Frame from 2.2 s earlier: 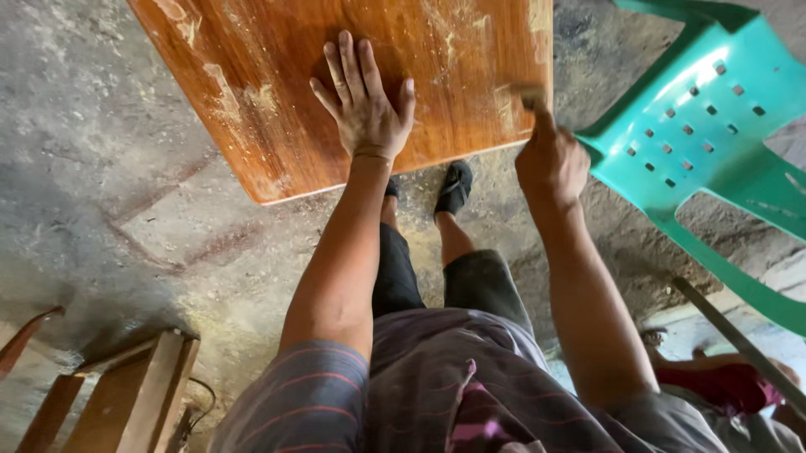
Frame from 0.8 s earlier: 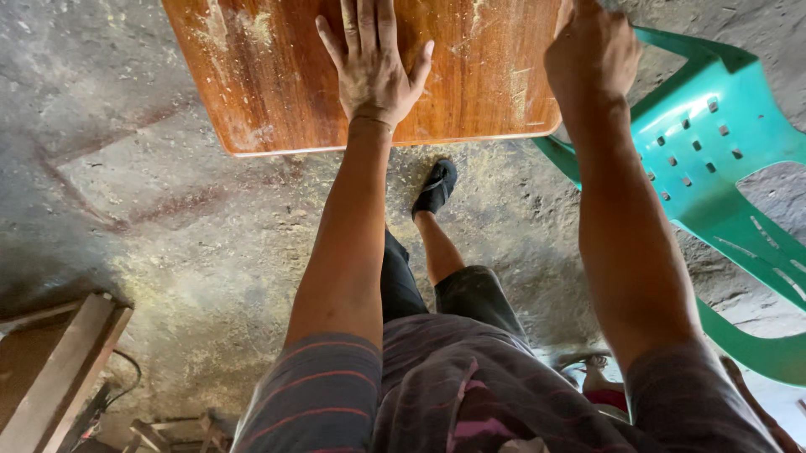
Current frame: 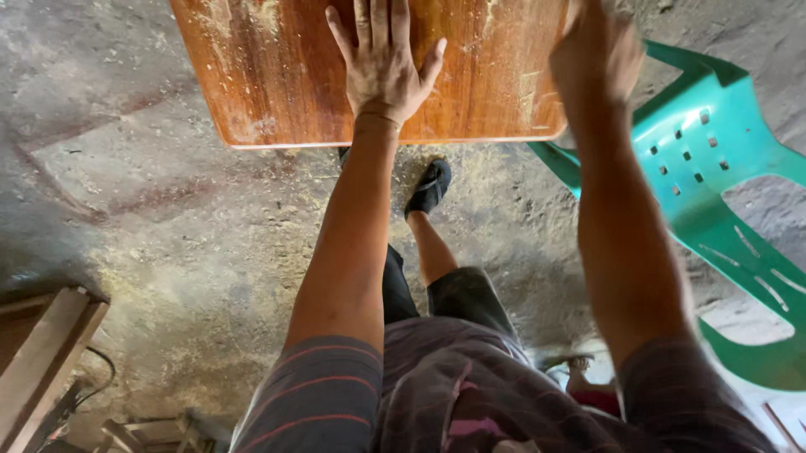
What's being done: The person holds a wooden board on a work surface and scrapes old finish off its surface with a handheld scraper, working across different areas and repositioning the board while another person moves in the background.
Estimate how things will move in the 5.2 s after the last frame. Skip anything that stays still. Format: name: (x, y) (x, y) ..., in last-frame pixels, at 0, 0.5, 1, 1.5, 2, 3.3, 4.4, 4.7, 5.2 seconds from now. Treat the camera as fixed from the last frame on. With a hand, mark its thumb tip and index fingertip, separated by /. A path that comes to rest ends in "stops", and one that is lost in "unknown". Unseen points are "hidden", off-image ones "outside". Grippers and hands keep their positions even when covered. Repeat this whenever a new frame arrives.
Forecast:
green-handled scraper: hidden (557, 105) (567, 47) (558, 94) hidden hidden (504, 222) (328, 287) (250, 248)
left hand: (440, 39)/outside (443, 40)/outside (442, 38)/outside (443, 36)/outside (448, 38)/outside (442, 36)/outside (386, 279)/(386, 257) (316, 298)/(312, 286) (248, 226)/(251, 200)
right hand: (574, 50)/(573, 26) (555, 138)/(551, 115) (572, 66)/(568, 40) (562, 100)/(566, 72) (581, 27)/(581, 1) outside (505, 246)/(512, 218) (331, 280)/(329, 242) (205, 295)/(189, 243)

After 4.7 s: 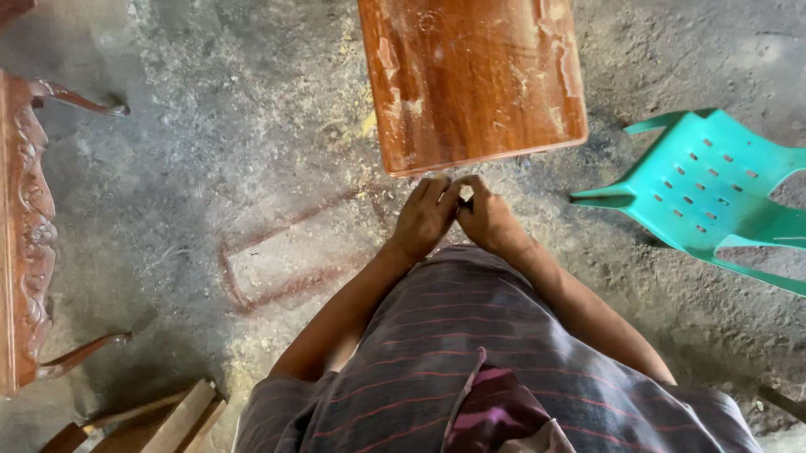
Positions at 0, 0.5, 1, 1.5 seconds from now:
green-handled scraper: (463, 203) (420, 187) (417, 142) (439, 160)
left hand: (457, 209)/(459, 185) (409, 198)/(416, 174) (398, 148)/(409, 132) (412, 120)/(423, 110)
right hand: (463, 205)/(462, 178) (404, 194)/(404, 161) (403, 161)/(406, 151) (414, 157)/(410, 155)

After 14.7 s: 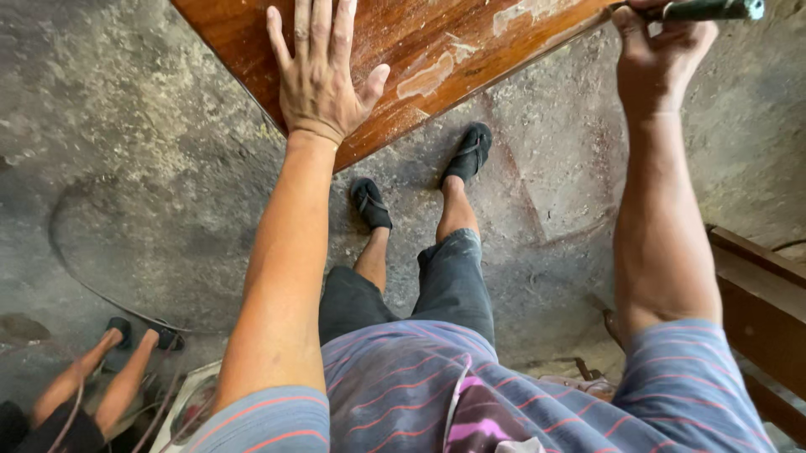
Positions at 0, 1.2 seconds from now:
right hand: (623, 12)/(652, 2) (658, 12)/(656, 13)

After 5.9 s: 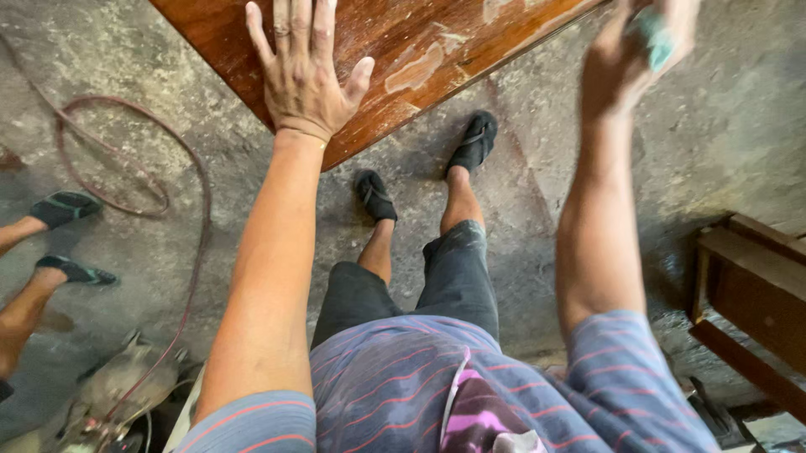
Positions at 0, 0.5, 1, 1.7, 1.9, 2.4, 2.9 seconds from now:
green-handled scraper: (650, 38) (582, 52) (566, 94) (435, 45) (400, 85) (429, 79) (453, 75)
right hand: (631, 4)/(636, 12) (543, 43)/(533, 48) (531, 117)/(542, 110) (491, 18)/outside outside outside outside

